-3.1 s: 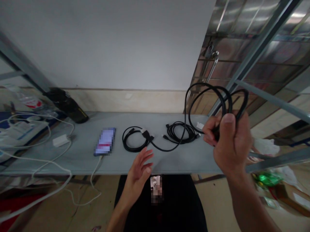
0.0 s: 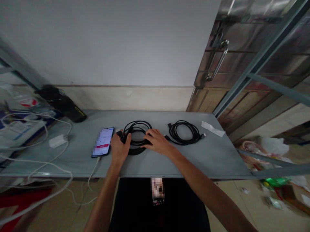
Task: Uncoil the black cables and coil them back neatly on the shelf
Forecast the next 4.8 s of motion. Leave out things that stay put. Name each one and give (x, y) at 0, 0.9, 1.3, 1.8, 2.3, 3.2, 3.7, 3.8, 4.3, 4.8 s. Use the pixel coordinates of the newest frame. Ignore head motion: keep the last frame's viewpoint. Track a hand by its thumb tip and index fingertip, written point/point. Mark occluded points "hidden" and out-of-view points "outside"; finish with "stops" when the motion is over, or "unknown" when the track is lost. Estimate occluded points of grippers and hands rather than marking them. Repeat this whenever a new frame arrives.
left hand: (129, 133)/(123, 130) (146, 146)/(144, 143) (148, 148)/(142, 145) (144, 144)/(138, 148) (145, 146)/(141, 146) (143, 148)/(135, 141) (142, 146)/(136, 140) (141, 145)/(136, 140) (134, 141)/(134, 133) (130, 140)/(131, 134)
right hand: (141, 148)/(143, 140) (144, 143)/(146, 136) (144, 144)/(146, 137) (142, 145)/(145, 128) (143, 139)/(147, 127) (152, 127)/(149, 130) (149, 129)/(149, 126) (150, 128)/(152, 123) (153, 126)/(152, 123) (176, 143)/(177, 132)

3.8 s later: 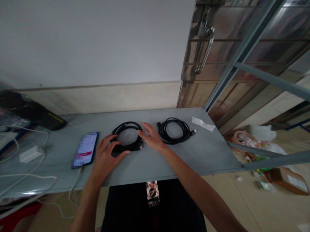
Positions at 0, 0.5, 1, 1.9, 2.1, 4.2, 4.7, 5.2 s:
black cable: (175, 130) (175, 130) (174, 129) (175, 122) (174, 126) (152, 154) (164, 169) (159, 166)
left hand: (128, 150)/(121, 145) (119, 147)/(118, 138) (113, 147)/(115, 140) (112, 147)/(114, 140) (112, 147)/(114, 140) (53, 177)/(63, 169) (46, 178)/(51, 173) (69, 174)/(80, 166)
right hand: (136, 131)/(139, 125) (138, 129)/(138, 125) (166, 144)/(167, 132) (179, 122)/(179, 127) (178, 122)/(178, 127) unknown

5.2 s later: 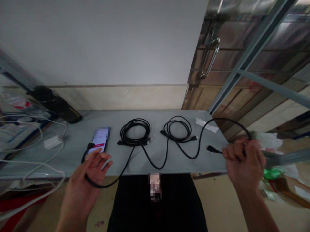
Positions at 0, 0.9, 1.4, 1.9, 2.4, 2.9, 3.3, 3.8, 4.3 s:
black cable: (166, 158) (133, 157) (132, 143) (134, 130) (136, 131) stops
left hand: (94, 155)/(100, 151) (128, 145)/(141, 142) (122, 137)/(141, 137) (124, 129)/(121, 126) (125, 132)/(123, 126) (122, 130)/(122, 127) (119, 130)/(120, 128) stops

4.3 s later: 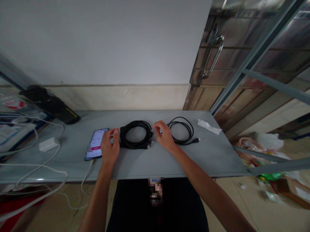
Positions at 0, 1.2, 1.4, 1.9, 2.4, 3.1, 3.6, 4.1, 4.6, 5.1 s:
thin black cable: (181, 131) (183, 126) (179, 130) (167, 148) (181, 148) (177, 151) (165, 146) (141, 129) (136, 133) (137, 132)
left hand: (117, 132)/(118, 130) (120, 137)/(121, 135) (151, 149)/(152, 143) (155, 149)/(162, 150) (101, 150)/(112, 147) (135, 152)/(145, 151) (158, 133)/(168, 133) (133, 125)/(137, 127) (126, 132)/(123, 130) (121, 128)/(119, 125)
right hand: (158, 129)/(154, 130) (184, 132)/(185, 137) (178, 142)/(176, 146) (179, 153)/(171, 154) (259, 138)/(246, 143) (215, 149)/(204, 155) (170, 161)/(168, 163) (141, 152)/(144, 146) (142, 144)/(142, 140) (138, 151)/(140, 143)

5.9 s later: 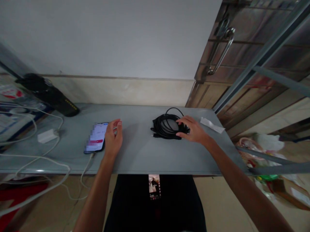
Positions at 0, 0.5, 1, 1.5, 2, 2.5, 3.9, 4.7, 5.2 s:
black cable: (169, 127) (170, 126) (170, 126) (170, 126) (170, 126) (170, 126) (171, 125) (178, 122) (178, 123)
thin black cable: (171, 122) (173, 122) (173, 122) (173, 122) (173, 122) (173, 122) (174, 121) (180, 119) (181, 118)
black cable: (168, 130) (169, 130) hidden hidden hidden hidden (170, 127) (177, 124) (177, 125)
right hand: (176, 133)/(176, 124) (194, 113)/(191, 119) (195, 113)/(192, 119) (195, 113)/(193, 120) (196, 113)/(193, 120) (196, 113)/(193, 120) (170, 137)/(174, 132) (175, 129)/(179, 129) (179, 125)/(180, 126)

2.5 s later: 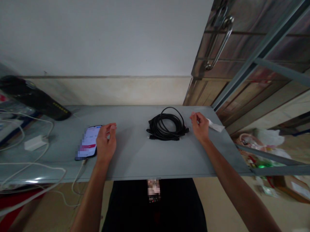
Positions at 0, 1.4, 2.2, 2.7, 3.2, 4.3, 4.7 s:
black cable: (166, 127) (168, 125) (175, 122) stops
thin black cable: (170, 122) (171, 122) (177, 118) (178, 117) (193, 108) (145, 162) (137, 162)
black cable: hidden (167, 128) (174, 125) (174, 126) (174, 127) hidden hidden
left hand: (114, 127)/(115, 126) (115, 127)/(116, 126) (115, 128)/(116, 126) (115, 128)/(116, 126) (114, 128)/(115, 127) (130, 167)/(143, 160) (111, 160)/(118, 155)
right hand: (193, 113)/(191, 120) (167, 139)/(171, 133) (172, 131)/(177, 129) (176, 125)/(178, 126) (201, 106)/(199, 114) (149, 176)/(149, 180) (208, 153)/(197, 156)

